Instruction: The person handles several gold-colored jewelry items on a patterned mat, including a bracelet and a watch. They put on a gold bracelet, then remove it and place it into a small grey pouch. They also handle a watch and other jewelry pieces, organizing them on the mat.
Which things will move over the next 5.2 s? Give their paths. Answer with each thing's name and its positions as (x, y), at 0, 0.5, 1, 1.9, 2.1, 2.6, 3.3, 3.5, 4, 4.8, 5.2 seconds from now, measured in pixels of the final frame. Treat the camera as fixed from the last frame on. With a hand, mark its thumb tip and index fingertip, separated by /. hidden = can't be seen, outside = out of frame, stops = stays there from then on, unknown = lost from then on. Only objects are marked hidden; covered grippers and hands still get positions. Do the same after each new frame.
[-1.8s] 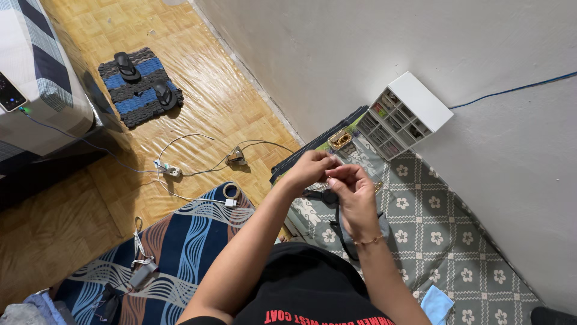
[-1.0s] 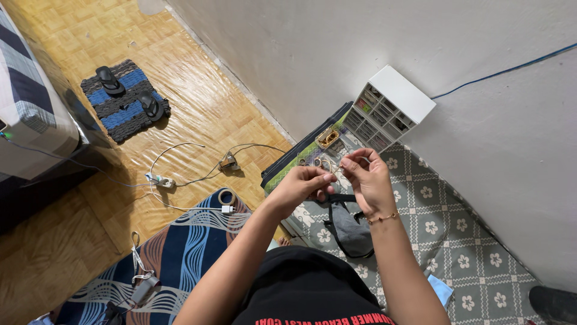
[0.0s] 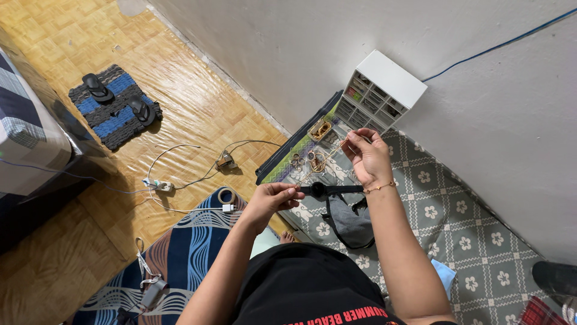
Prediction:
gold chain bracelet: (323, 164) (319, 174) (344, 198) (346, 195) (345, 188) hidden hidden hidden hidden (254, 169) (261, 172)
grey and yellow cloth pouch: (350, 222) (350, 222) (350, 222) (346, 211) (341, 199) (329, 190) (322, 206) (314, 206) (270, 196) (290, 216) (304, 221)
left hand: (292, 189)/(298, 188) (306, 185)/(307, 172) (342, 191)/(343, 196) (341, 186)/(343, 188) (342, 183)/(338, 184) (333, 173)/(330, 170) (327, 172)/(323, 173) (314, 167)/(309, 167) (246, 156)/(246, 158) (217, 147)/(224, 152) (216, 144)/(221, 146)
right hand: (353, 135)/(361, 132) (328, 169)/(333, 162) (354, 185)/(355, 181) (366, 197)/(365, 193) (371, 181)/(360, 179) (335, 186)/(329, 183) (330, 180)/(326, 173) (320, 173)/(304, 172) (270, 174)/(260, 181) (290, 189)/(281, 193) (307, 199)/(298, 202)

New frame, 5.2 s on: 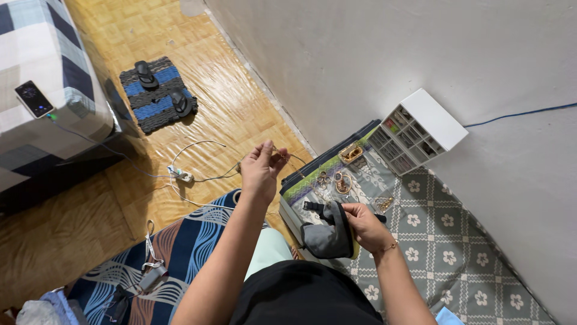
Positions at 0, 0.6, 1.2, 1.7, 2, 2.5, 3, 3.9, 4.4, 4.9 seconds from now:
gold chain bracelet: (302, 176) (312, 181) (322, 186) (331, 193) (341, 196) (368, 199) (398, 212) (427, 213) (424, 208) (418, 191)
grey and yellow cloth pouch: (329, 233) (325, 209) (321, 230) (324, 238) (328, 246) (339, 255) stops
thin tangled gold necklace: (385, 205) (385, 205) (385, 205) (385, 205) (385, 205) (385, 205) (385, 205) (394, 197) (397, 200) (406, 175)
left hand: (267, 142)/(271, 144) (327, 172)/(325, 173) (307, 157)/(308, 161) (312, 153)/(312, 157) (327, 155)/(328, 159) (373, 183)/(368, 185) (402, 205)/(398, 204) (399, 201)/(392, 195) (393, 198)/(391, 198) (403, 175)/(400, 176)
right hand: (340, 212)/(329, 213) (330, 181)/(318, 176) (331, 207)/(320, 207) (346, 220)/(333, 218) (356, 231)/(345, 230) (381, 233)/(383, 227) (390, 218)/(383, 214) (424, 212)/(416, 211) (425, 207)/(418, 206) (422, 191)/(414, 188)

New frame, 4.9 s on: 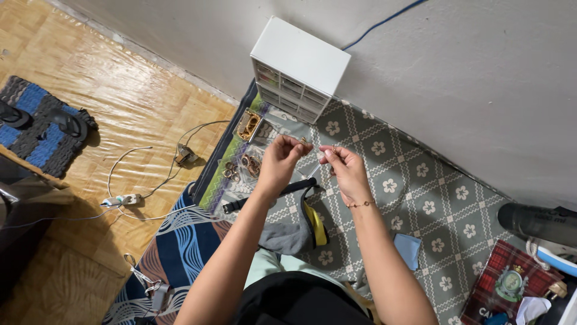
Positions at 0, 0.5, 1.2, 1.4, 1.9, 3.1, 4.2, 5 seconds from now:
gold chain bracelet: (325, 153) (315, 150) (317, 159) (323, 162) (295, 175) (155, 247) (131, 277) (128, 279)
thin tangled gold necklace: (303, 144) (284, 153) (275, 157) stops
left hand: (300, 145)/(299, 146) (281, 155)/(280, 153) (304, 181)/(310, 176) (282, 190)/(288, 186) (234, 211)/(239, 205) (151, 249)/(149, 245) (123, 278)/(128, 270) (121, 283)/(122, 278)
right hand: (328, 152)/(321, 151) (317, 144)/(308, 147) (325, 148)/(316, 145) (331, 151)/(323, 145) (304, 166)/(298, 160) (158, 244)/(157, 239) (130, 275)/(127, 270) (132, 275)/(131, 272)

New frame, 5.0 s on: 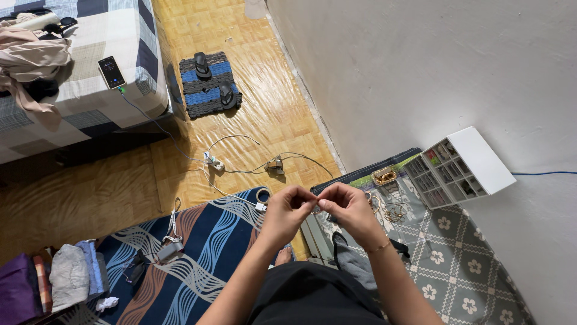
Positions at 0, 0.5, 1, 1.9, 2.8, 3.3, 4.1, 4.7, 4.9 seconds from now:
gold chain bracelet: (316, 202) (318, 204) (320, 201) (320, 207) (338, 207) (359, 213) (372, 213) (365, 218) (365, 221)
left hand: (315, 201)/(314, 199) (316, 207)/(315, 202) (318, 202)/(316, 199) (312, 203)/(304, 200) (328, 217)/(332, 211) (342, 225)/(342, 225) (344, 213)/(346, 209) (343, 201)/(351, 198) (343, 200)/(348, 196)
right hand: (321, 202)/(320, 200) (321, 202)/(321, 200) (323, 201)/(324, 199) (327, 210)/(326, 203) (352, 196)/(350, 192) (374, 211)/(372, 205) (396, 215)/(396, 213) (385, 223)/(384, 215) (384, 221)/(383, 218)

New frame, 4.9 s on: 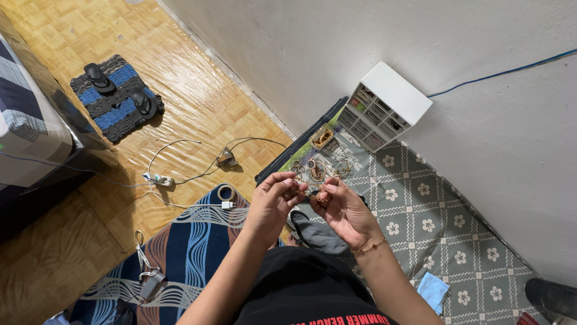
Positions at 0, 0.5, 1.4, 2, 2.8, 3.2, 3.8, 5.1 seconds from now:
gold chain bracelet: (315, 193) (317, 194) (302, 182) (259, 196) (260, 194) (269, 193) (307, 207) (320, 210)
left hand: (287, 181)/(291, 175) (307, 193)/(305, 183) (285, 197)/(284, 197) (245, 205)/(242, 208) (243, 214)/(241, 209) (251, 217)/(251, 213) (282, 182)/(312, 183) (287, 174)/(336, 191)
right hand: (331, 186)/(330, 183) (331, 192)/(327, 183) (315, 172)/(312, 170) (273, 183)/(272, 179) (278, 183)/(276, 180) (286, 182)/(285, 177) (309, 198)/(303, 179) (333, 201)/(331, 190)

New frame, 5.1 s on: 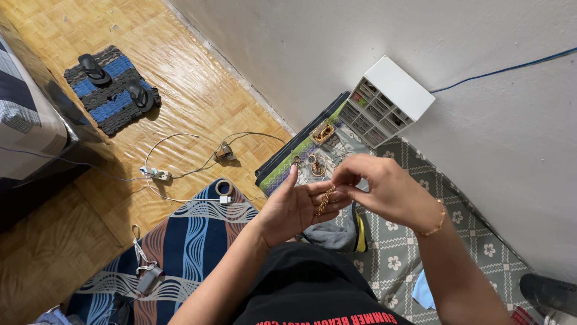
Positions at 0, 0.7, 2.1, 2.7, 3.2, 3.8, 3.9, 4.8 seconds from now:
gold chain bracelet: (325, 201) (317, 199) (364, 188) (368, 171) (366, 171) (365, 169) (363, 170) (360, 170)
left hand: (291, 165)/(341, 183) (280, 161)/(344, 171) (353, 193)/(353, 193) (368, 179)/(370, 164) (362, 176)/(358, 175) (360, 175)/(357, 176) (359, 175)/(356, 177) (359, 180)/(356, 179)
right hand: (339, 192)/(338, 181) (324, 175)/(323, 167) (377, 178)/(379, 176) (374, 173)/(376, 170) (372, 168)/(375, 166) (368, 166)/(372, 162) (366, 167)/(371, 164) (369, 171)/(367, 167)

